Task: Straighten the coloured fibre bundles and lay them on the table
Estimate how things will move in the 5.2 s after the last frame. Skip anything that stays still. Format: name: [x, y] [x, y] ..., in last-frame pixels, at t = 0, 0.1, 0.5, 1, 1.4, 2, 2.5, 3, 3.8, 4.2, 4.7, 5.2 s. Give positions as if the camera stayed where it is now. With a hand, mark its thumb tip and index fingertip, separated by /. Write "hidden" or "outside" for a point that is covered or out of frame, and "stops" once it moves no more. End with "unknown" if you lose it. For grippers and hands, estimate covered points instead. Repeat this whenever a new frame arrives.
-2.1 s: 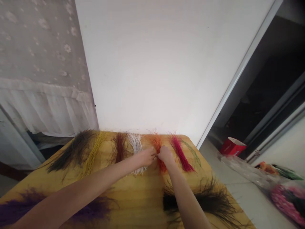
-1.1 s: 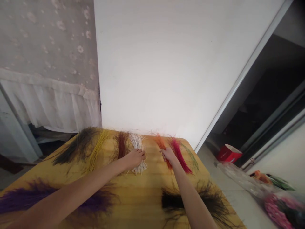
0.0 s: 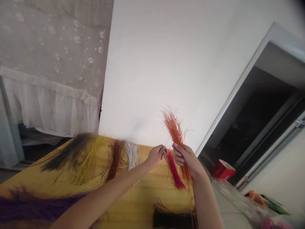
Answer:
orange fibre bundle: [179, 145] [186, 145] [174, 150] [136, 153] [128, 155] [111, 132] [97, 132] [90, 129] [38, 126] [57, 125] [60, 127] [53, 127]
left hand: [169, 149]/[168, 150] [167, 147]/[167, 153] [137, 146]/[143, 151] [132, 148]/[134, 157] [123, 148]/[127, 154] [117, 131]/[120, 139] [105, 121]/[101, 132] [99, 120]/[87, 134] [44, 112]/[32, 127] [69, 119]/[52, 131] [74, 120]/[57, 130] [70, 119]/[54, 129]
right hand: [173, 143]/[177, 150] [181, 142]/[183, 148] [169, 146]/[169, 157] [131, 149]/[130, 160] [122, 152]/[125, 164] [112, 142]/[110, 140] [93, 155]/[96, 153] [83, 163]/[90, 161] [83, 166]/[77, 175] [80, 158]/[68, 171] [85, 153]/[78, 159] [83, 155]/[80, 165]

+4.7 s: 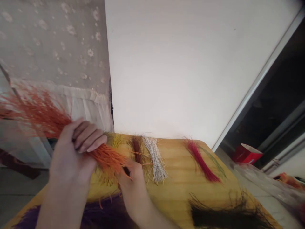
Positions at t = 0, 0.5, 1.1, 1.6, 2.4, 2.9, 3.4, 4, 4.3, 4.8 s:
orange fibre bundle: [74, 135] [66, 136] [30, 143] [42, 140] [58, 142] [45, 145] [69, 141] [34, 143] [16, 133] [95, 132]
left hand: [88, 124]/[71, 138] [84, 123]/[68, 138] [60, 126]/[47, 145] [67, 123]/[57, 142] [75, 128]/[66, 143] [65, 129]/[56, 147] [81, 124]/[72, 143] [55, 125]/[46, 146] [50, 119]/[46, 131] [111, 123]/[123, 120]
right hand: [111, 163]/[105, 171] [109, 164]/[109, 177] [115, 159]/[110, 171] [111, 159]/[102, 166] [112, 161]/[107, 165] [112, 160]/[108, 165] [111, 160]/[105, 164] [131, 149]/[128, 153] [185, 133]/[182, 130] [141, 142]/[139, 143]

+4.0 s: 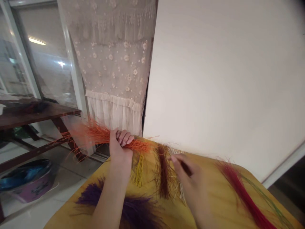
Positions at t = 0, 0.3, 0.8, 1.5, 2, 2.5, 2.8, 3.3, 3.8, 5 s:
orange fibre bundle: [111, 137] [105, 129] [151, 137] [151, 137] [162, 144] [181, 151] [181, 154] [179, 155] [176, 152] [171, 152]
left hand: [121, 127]/[115, 140] [120, 122]/[118, 130] [163, 132]/[171, 130] [164, 129]/[167, 137] [176, 138]/[170, 149] [193, 159]/[188, 162] [196, 156]/[186, 164] [195, 153]/[180, 163] [192, 153]/[176, 162] [184, 140]/[173, 155]
right hand: [175, 158]/[169, 161] [236, 154]/[230, 150] [184, 153]/[178, 153] [165, 163]/[161, 168] [174, 163]/[171, 159] [187, 154]/[183, 150] [196, 152]/[194, 151] [221, 147]/[220, 148] [201, 149]/[199, 147] [239, 150]/[228, 141]

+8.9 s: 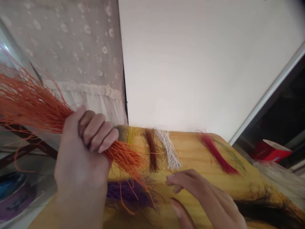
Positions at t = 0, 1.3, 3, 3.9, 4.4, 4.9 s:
orange fibre bundle: [71, 122] [45, 120] [135, 112] [85, 104] [92, 109] [89, 112]
left hand: [91, 106]/[77, 132] [61, 106]/[59, 122] [144, 101]/[142, 116] [101, 91]/[101, 117] [97, 99]/[98, 121] [97, 100]/[97, 118]

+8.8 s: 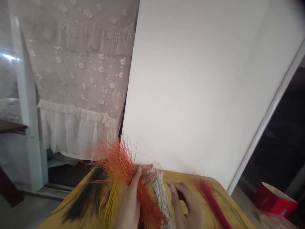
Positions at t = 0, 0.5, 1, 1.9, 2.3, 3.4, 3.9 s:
orange fibre bundle: [132, 181] [141, 171] [133, 168] [85, 165] [95, 163] hidden hidden
left hand: [145, 167]/[148, 167] [151, 171]/[157, 169] [145, 159]/[143, 172] [97, 152]/[92, 172] [108, 153]/[100, 174] unknown

